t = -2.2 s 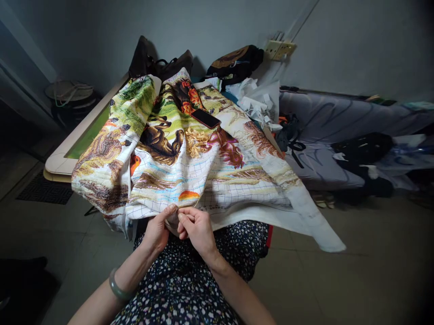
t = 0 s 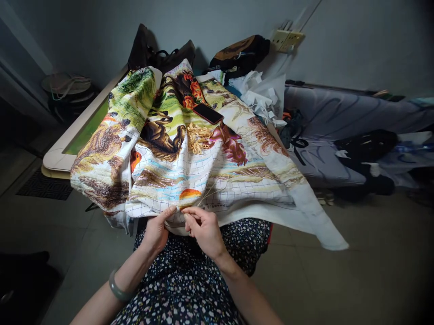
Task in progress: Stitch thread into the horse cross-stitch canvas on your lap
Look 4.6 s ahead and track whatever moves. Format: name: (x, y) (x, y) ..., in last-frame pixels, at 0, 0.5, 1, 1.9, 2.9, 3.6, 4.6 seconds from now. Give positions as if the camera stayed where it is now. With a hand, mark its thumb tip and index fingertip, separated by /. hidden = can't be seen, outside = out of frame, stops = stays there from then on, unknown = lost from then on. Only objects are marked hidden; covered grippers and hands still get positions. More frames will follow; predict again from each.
needle with pale yellow thread: (182, 210) (179, 209) (179, 208) (177, 210) (304, 196) (179, 209) (178, 210)
right hand: (185, 214)/(180, 213) (182, 212)/(176, 211) (179, 210)/(177, 213) (178, 210)/(178, 213) (347, 181)/(344, 194) (183, 214)/(176, 211) (179, 213)/(177, 214)

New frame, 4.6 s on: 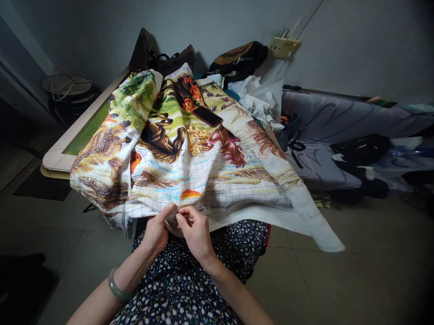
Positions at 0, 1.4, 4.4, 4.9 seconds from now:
needle with pale yellow thread: (177, 211) hidden hidden (215, 151)
left hand: (174, 204)/(171, 198) (172, 206)/(166, 193) (179, 209)/(180, 204) (182, 184)/(182, 181)

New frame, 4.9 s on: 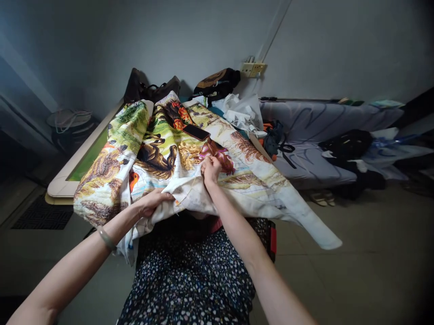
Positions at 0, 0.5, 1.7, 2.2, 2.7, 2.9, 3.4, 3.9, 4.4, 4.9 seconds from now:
needle with pale yellow thread: (203, 162) (324, 195) (180, 206) (178, 201) (178, 200) (177, 200) (177, 197) (173, 201) (216, 199) (286, 195)
right hand: (203, 150)/(204, 157) (306, 176)/(299, 181) (185, 209)/(178, 209) (185, 204)/(178, 206) (182, 204)/(180, 207) (185, 204)/(181, 206) (181, 202)/(180, 203) (177, 204)/(177, 206) unknown

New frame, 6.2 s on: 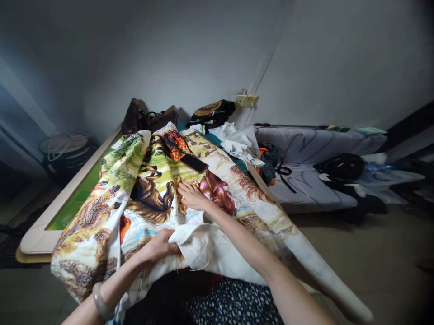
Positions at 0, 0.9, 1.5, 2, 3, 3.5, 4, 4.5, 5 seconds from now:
needle with pale yellow thread: (193, 268) (193, 268) (193, 268) (193, 268) (193, 268) (193, 268) (232, 274) (230, 269) (230, 262)
small dark thread snips: hidden hidden hidden hidden hidden (199, 233) (184, 254) (179, 257) (193, 232)
left hand: (180, 250)/(184, 247) (182, 248)/(186, 247) (183, 248)/(185, 245) (185, 248)/(187, 247) (181, 249)/(184, 246) (177, 246)/(182, 240) stops
right hand: (182, 198)/(176, 191) (244, 191)/(253, 185) (228, 203)/(235, 193) (246, 181)/(247, 183) unknown

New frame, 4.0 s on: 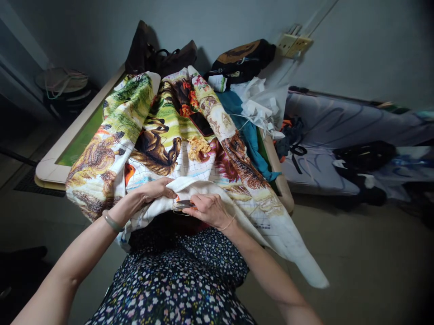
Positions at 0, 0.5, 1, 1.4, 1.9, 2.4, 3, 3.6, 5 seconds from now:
needle with pale yellow thread: (227, 224) (226, 220) (228, 215) (202, 206) (237, 193) (219, 178) (201, 163) (215, 180) (236, 185)
small dark thread snips: (184, 203) (180, 204) (196, 186) (243, 175) hidden hidden hidden hidden hidden
left hand: (178, 199)/(184, 192) (178, 198)/(183, 192) (178, 197)/(185, 190) (180, 197)/(182, 191) (181, 196)/(181, 189) (205, 193)/(209, 188) (205, 176)/(204, 181) (202, 175)/(203, 177) (210, 190)/(207, 180)
right hand: (183, 210)/(193, 204) (177, 211)/(186, 203) (186, 197)/(192, 197) (239, 181)/(238, 170) (240, 188)/(238, 194) unknown

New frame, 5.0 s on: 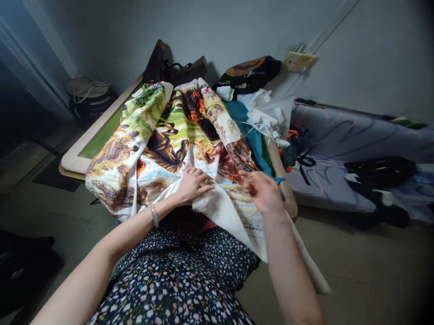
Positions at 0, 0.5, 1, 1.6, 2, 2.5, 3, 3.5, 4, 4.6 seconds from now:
horse cross-stitch canvas: (186, 158) (191, 159) (188, 164) (189, 174) (177, 174) (176, 173) (179, 171) stops
left hand: (214, 187)/(211, 179) (197, 211)/(199, 206) (191, 269)/(193, 265) (144, 210)/(145, 197) (112, 208)/(124, 198) (130, 215)/(135, 205) (164, 227)/(165, 222) (161, 239)/(163, 231) (166, 241)/(170, 239) (171, 222)/(173, 226)

